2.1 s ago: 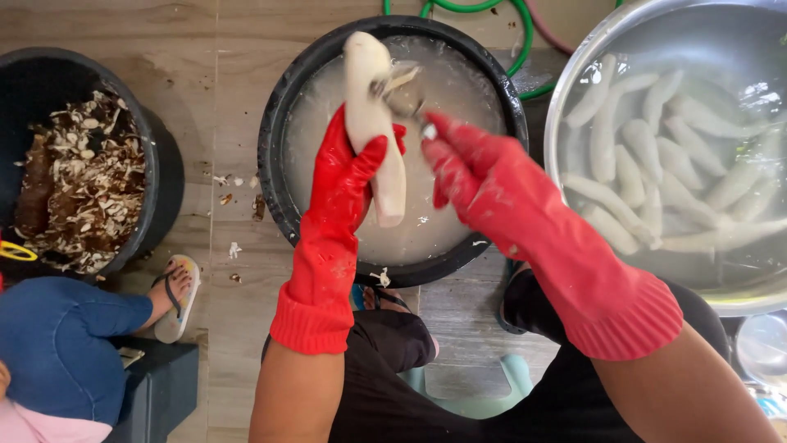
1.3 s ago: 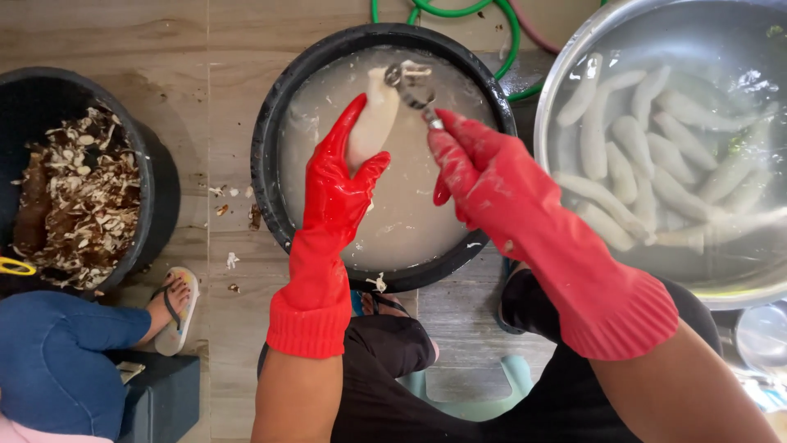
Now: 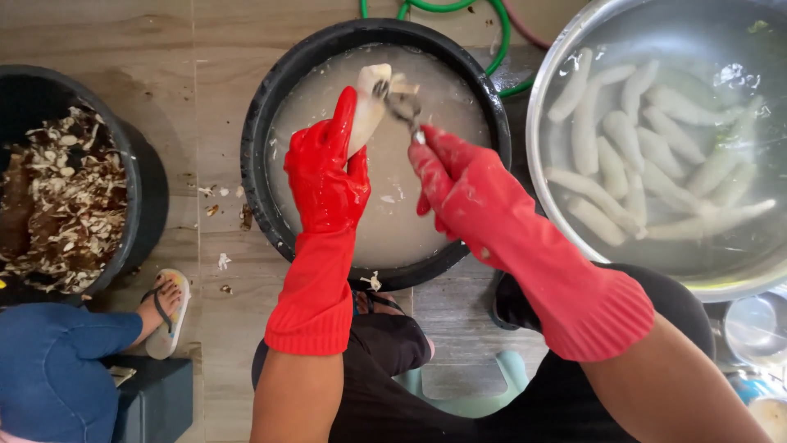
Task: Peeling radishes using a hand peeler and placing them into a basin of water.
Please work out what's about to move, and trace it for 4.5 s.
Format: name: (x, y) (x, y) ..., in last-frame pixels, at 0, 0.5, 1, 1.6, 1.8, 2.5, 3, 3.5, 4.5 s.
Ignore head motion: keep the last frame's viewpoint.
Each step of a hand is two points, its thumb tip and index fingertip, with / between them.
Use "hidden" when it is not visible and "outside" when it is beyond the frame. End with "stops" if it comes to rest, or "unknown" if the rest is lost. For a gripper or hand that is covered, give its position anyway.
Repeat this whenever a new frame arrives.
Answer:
white peeled radish: (365, 117) (359, 113) (362, 128) (352, 148) (361, 147) (350, 151) (369, 196) (379, 148) (381, 161)
metal hand peeler: (407, 116) (392, 140) (409, 84) (381, 143) (387, 118) (427, 107) (418, 143) (464, 81) (401, 124)
left hand: (376, 144)/(333, 100) (369, 138)/(322, 95) (384, 149)/(345, 100) (382, 154)/(339, 98) (382, 157)/(338, 99) (359, 141)/(340, 111) (382, 219)/(358, 199) (390, 144)/(402, 125) (408, 165)/(403, 143)
right hand: (417, 151)/(422, 136) (401, 171)/(409, 155) (411, 133)/(416, 117) (400, 175)/(402, 155) (403, 164)/(408, 138) (445, 149)/(449, 118) (452, 150)/(446, 148) (480, 128)/(479, 92) (410, 162)/(414, 142)

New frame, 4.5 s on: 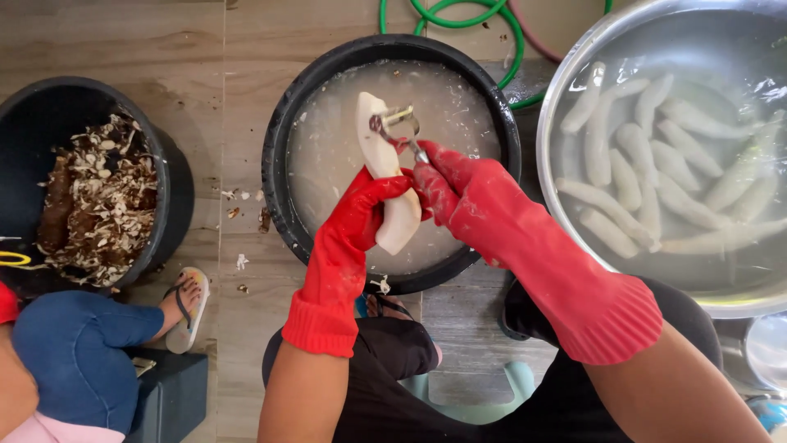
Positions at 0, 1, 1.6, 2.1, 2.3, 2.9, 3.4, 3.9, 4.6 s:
white peeled radish: (386, 170) (370, 161) (354, 165) (345, 179) (337, 176) (323, 177) (329, 180) (310, 180) (329, 174)
metal hand peeler: (405, 135) (396, 158) (382, 192) (373, 202) (368, 199) (364, 204) (366, 207) (371, 197) (367, 165)
left hand: (411, 174)/(408, 154) (355, 140)/(376, 125) (334, 134)/(356, 127) (341, 145)/(336, 106) (328, 148)/(325, 100) (311, 145)/(297, 94) (317, 154)/(304, 93) (288, 149)/(283, 95) (305, 139)/(301, 97)
right hand: (412, 171)/(418, 153) (425, 197)/(424, 174) (404, 224)/(400, 203) (413, 207)/(402, 195) (412, 214)/(398, 192) (407, 237)/(393, 197) (407, 237)/(391, 206) (404, 229)/(393, 190) (395, 211)/(393, 168)

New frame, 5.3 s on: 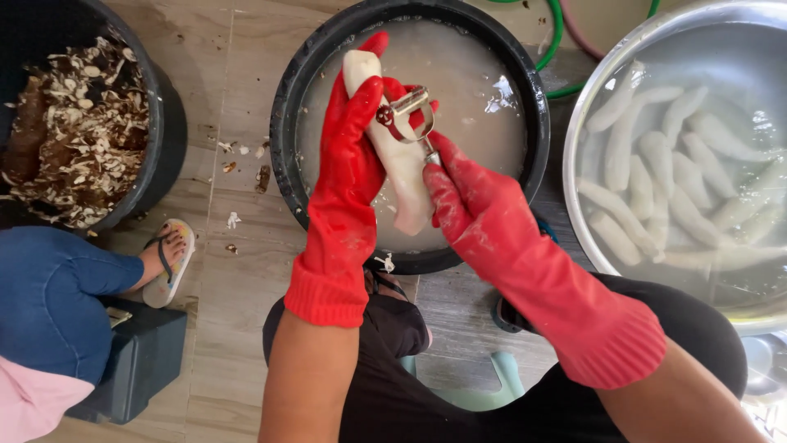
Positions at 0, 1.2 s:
white peeled radish: (392, 143) (409, 124)
metal hand peeler: (414, 126) (467, 96)
left hand: (375, 85)/(379, 39) (434, 123)/(413, 89)
right hand: (433, 178)/(432, 137) (482, 141)/(470, 126)

